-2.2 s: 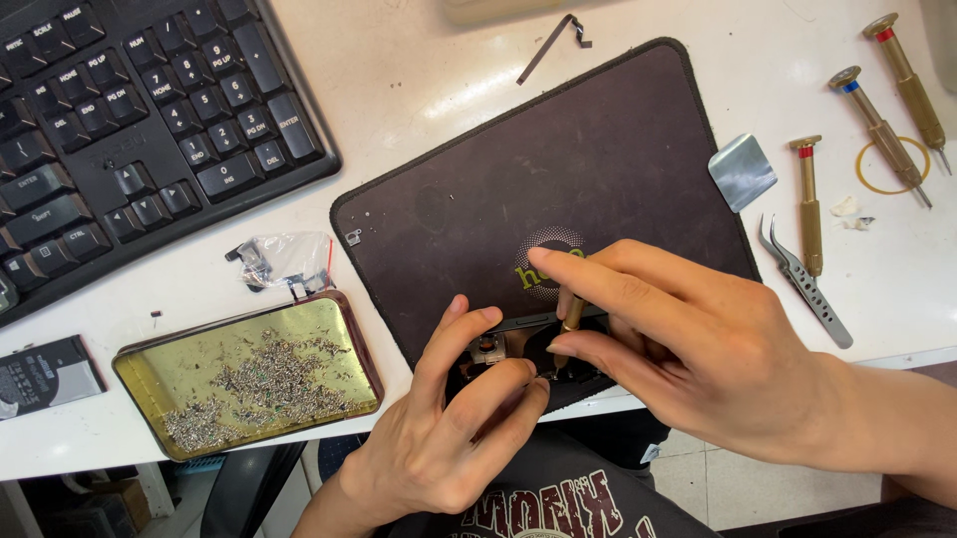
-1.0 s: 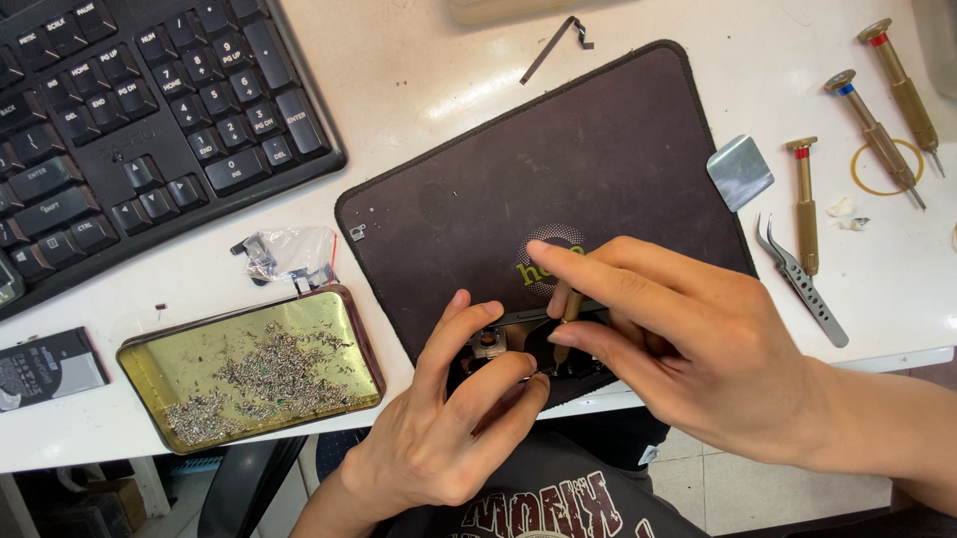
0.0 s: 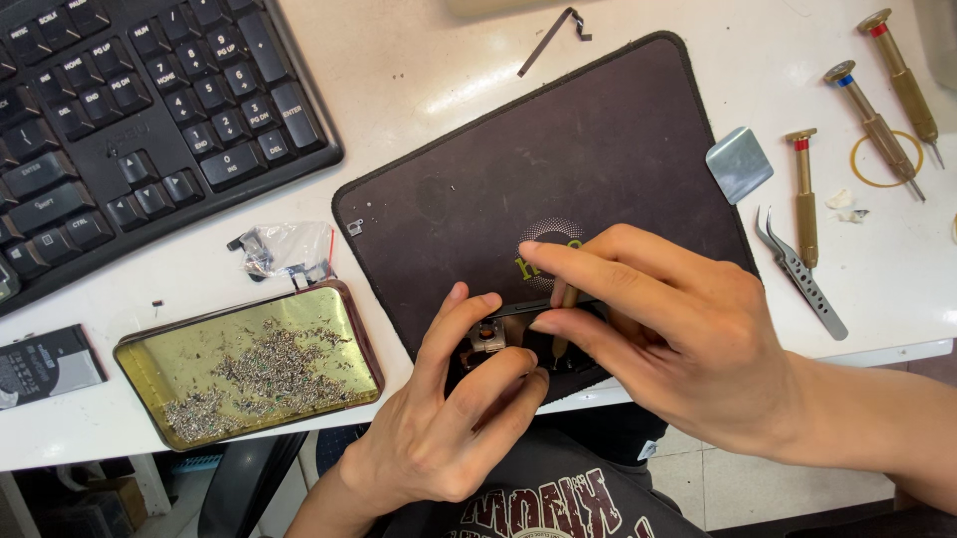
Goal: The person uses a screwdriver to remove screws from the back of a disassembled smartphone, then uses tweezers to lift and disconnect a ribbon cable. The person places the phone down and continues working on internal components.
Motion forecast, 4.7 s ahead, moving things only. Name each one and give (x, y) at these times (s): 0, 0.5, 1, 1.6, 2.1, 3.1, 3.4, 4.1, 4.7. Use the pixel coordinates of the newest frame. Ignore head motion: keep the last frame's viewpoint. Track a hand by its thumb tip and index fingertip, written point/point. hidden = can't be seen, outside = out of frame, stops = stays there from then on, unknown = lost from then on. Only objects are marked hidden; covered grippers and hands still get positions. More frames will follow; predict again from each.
black smartphone housing: (532, 348) (535, 346) (534, 343) (535, 344) (572, 334) (599, 502) (596, 513) (585, 536) (580, 521)
gold precision screwdriver: (562, 302) (562, 296) (561, 316) (562, 321) (668, 275) (712, 499) (707, 511) outside (702, 537)
left hand: (537, 393)/(539, 376) (535, 392)/(540, 374) (537, 392)/(542, 373) (533, 392)/(539, 374) (539, 390)/(539, 348) outside/(491, 454) outside/(491, 485) outside/(518, 492) outside/(490, 513)
right hand: (550, 325)/(532, 246) (557, 304)/(532, 241) (554, 304)/(539, 237) (539, 303)/(531, 240) (688, 218)/(658, 157) (634, 519)/(661, 424) (632, 533)/(660, 440) outside/(655, 451) outside/(651, 441)

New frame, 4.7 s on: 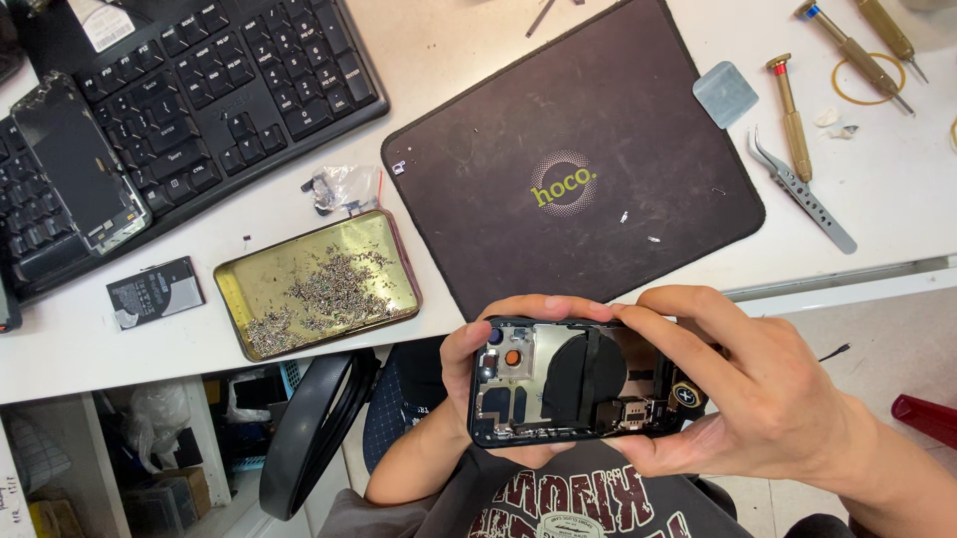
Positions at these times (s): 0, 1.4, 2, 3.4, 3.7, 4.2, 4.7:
black smartphone housing: (571, 381) (577, 392) (564, 386) (543, 365) (557, 347) (562, 345) (567, 345)
gold precision screwdriver: (685, 398) (676, 407) (668, 415) (789, 410) (630, 365) (602, 349) (599, 347)
left hand: (580, 446)/(484, 331) (564, 457)/(489, 354) (564, 446)/(484, 340) (479, 299)/(554, 247) (497, 283)/(574, 243) (504, 280)/(587, 252) (508, 282)/(591, 255)
right hand: (611, 422)/(631, 307) (604, 435)/(628, 321) (602, 444)/(625, 324) (860, 384)/(782, 381) (628, 369)/(663, 337) (609, 373)/(607, 345) (602, 372)/(604, 336)

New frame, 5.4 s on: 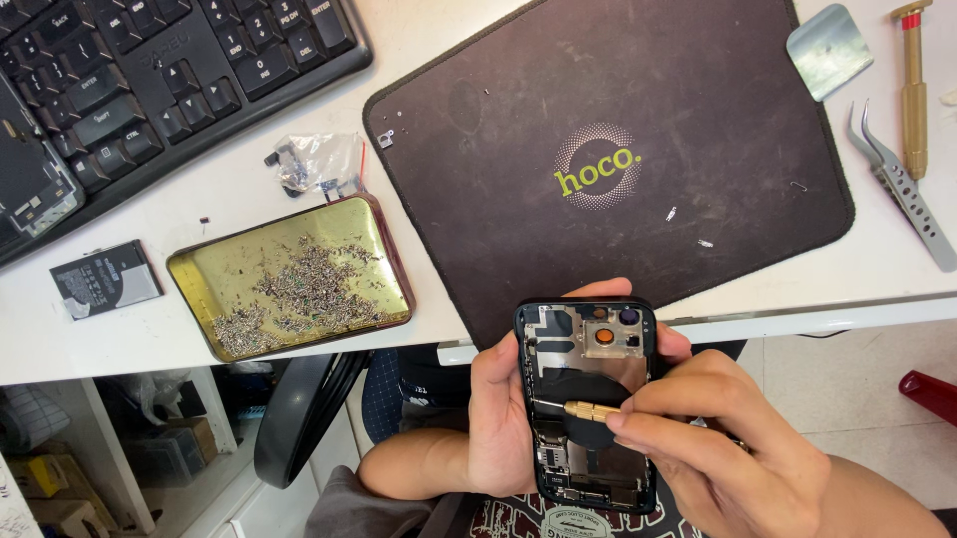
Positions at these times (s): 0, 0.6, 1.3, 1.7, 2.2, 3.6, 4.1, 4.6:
black smartphone housing: (588, 403) (593, 411) (600, 414) (600, 415) (594, 422) (574, 432) stops
gold precision screwdriver: (628, 420) (652, 415) (639, 404) (636, 404) (654, 414) (715, 455) (711, 476) (920, 482)
left hand: (512, 317)/(624, 282) (525, 320)/(631, 287) (530, 323)/(640, 292) (528, 328)/(635, 291) (519, 333)/(619, 285) (567, 508)/(476, 409) (549, 513)/(467, 386) (493, 354)/(560, 285)
right hand: (612, 430)/(626, 405) (660, 422)/(679, 410) (643, 418)/(659, 403) (638, 414)/(650, 394) (678, 434)/(693, 419) (630, 514)/(638, 364) (612, 513)/(646, 365) outside/(924, 419)

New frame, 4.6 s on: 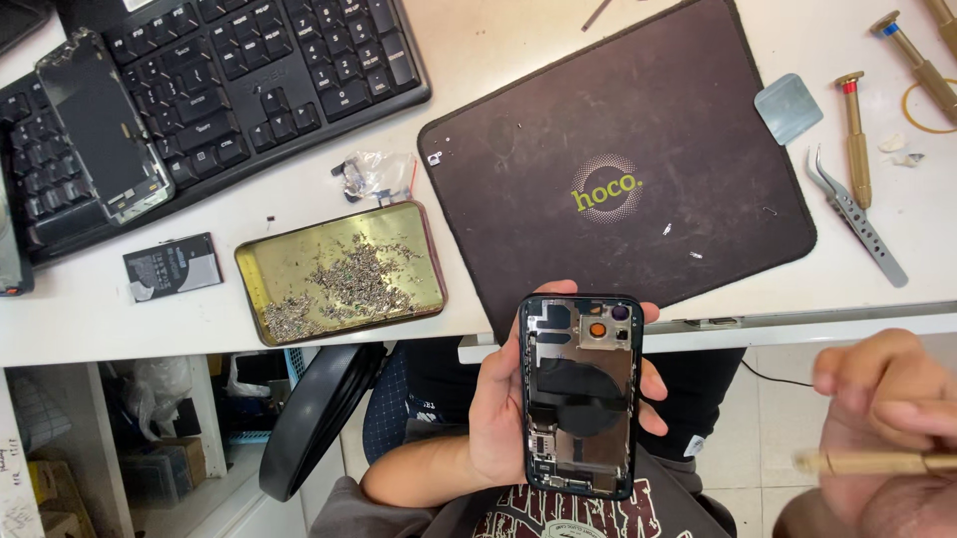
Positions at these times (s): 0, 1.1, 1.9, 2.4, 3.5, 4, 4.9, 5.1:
black smartphone housing: (580, 396) (598, 357) stops
gold precision screwdriver: (882, 463) (631, 350) (623, 353) (625, 361) (623, 360) (616, 359) (627, 375) (626, 372)
left hand: (517, 327)/(574, 273) (535, 297)/(598, 262) (536, 299)/(597, 264) (532, 298)/(593, 263) (531, 299)/(599, 267) (534, 303)/(600, 271) (537, 292)/(603, 260) (537, 293)/(603, 259)
right hand: outside/(882, 408) (641, 359)/(640, 331) (634, 376)/(627, 346) (639, 376)/(653, 344) (622, 379)/(643, 349) (614, 375)/(628, 347) (618, 394)/(646, 362) (613, 390)/(646, 361)

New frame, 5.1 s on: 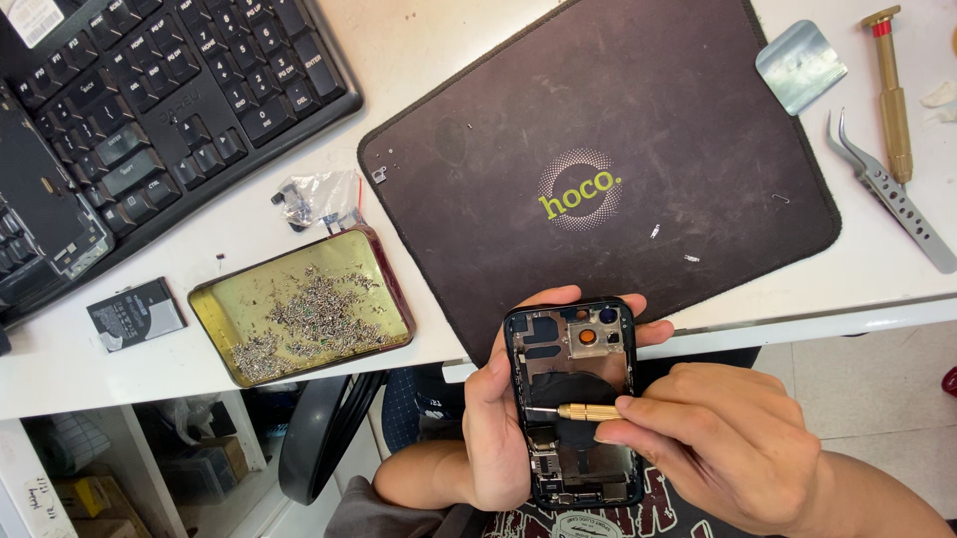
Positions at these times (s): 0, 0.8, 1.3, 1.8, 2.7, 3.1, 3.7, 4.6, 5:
black smartphone housing: (576, 403) (575, 405) (570, 403) (571, 405) (567, 405) (564, 415) (541, 455) (560, 454) (555, 447)
gold precision screwdriver: (612, 414) (611, 411) (603, 410) (604, 409) (603, 406) (636, 424) (811, 214) (894, 152) (894, 152)
left hand: (498, 336)/(576, 284) (501, 336)/(578, 284) (494, 336)/(573, 282) (495, 342)/(569, 287) (497, 341)/(567, 287) (488, 349)/(565, 288) (447, 473)/(470, 311) outside/(445, 356) outside/(459, 361)
right hand: (598, 434)/(633, 402) (602, 428)/(628, 395) (609, 432)/(615, 396) (607, 419)/(622, 398) (613, 423)/(627, 400) (651, 436)/(672, 406) (805, 222)/(833, 236) (624, 535)/(627, 347) (617, 524)/(623, 345)

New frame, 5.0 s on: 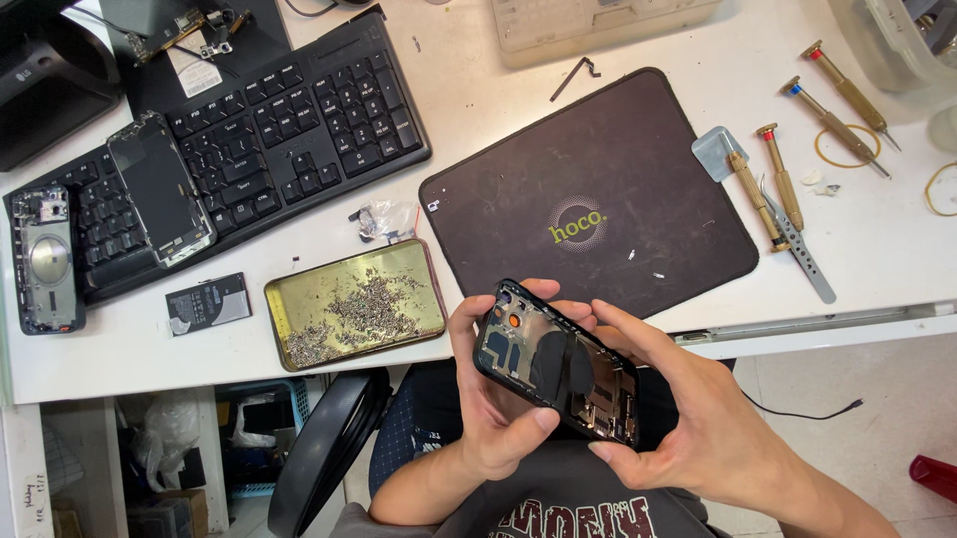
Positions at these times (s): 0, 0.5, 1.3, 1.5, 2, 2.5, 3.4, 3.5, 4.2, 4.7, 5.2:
black smartphone housing: (556, 366) (558, 372) (558, 374) (558, 372) (560, 375) (558, 386) (554, 410) (555, 408) (564, 403) (817, 278) (877, 255)
left hand: (554, 413)/(495, 290) (553, 417)/(496, 295) (542, 412)/(504, 299) (543, 404)/(509, 301) (555, 423)/(511, 304) (553, 438)/(505, 318) (456, 450)/(533, 349) (450, 438)/(531, 357) (442, 427)/(542, 341) (639, 324)/(610, 258) (697, 306)/(694, 261)
right hand: (601, 453)/(604, 304) (599, 457)/(601, 312) (592, 455)/(602, 320) (591, 455)/(601, 318) (593, 458)/(603, 321) (594, 471)/(610, 328) (581, 467)/(610, 388) (583, 464)/(612, 386) (586, 464)/(624, 369) (808, 359)/outside (868, 330)/outside

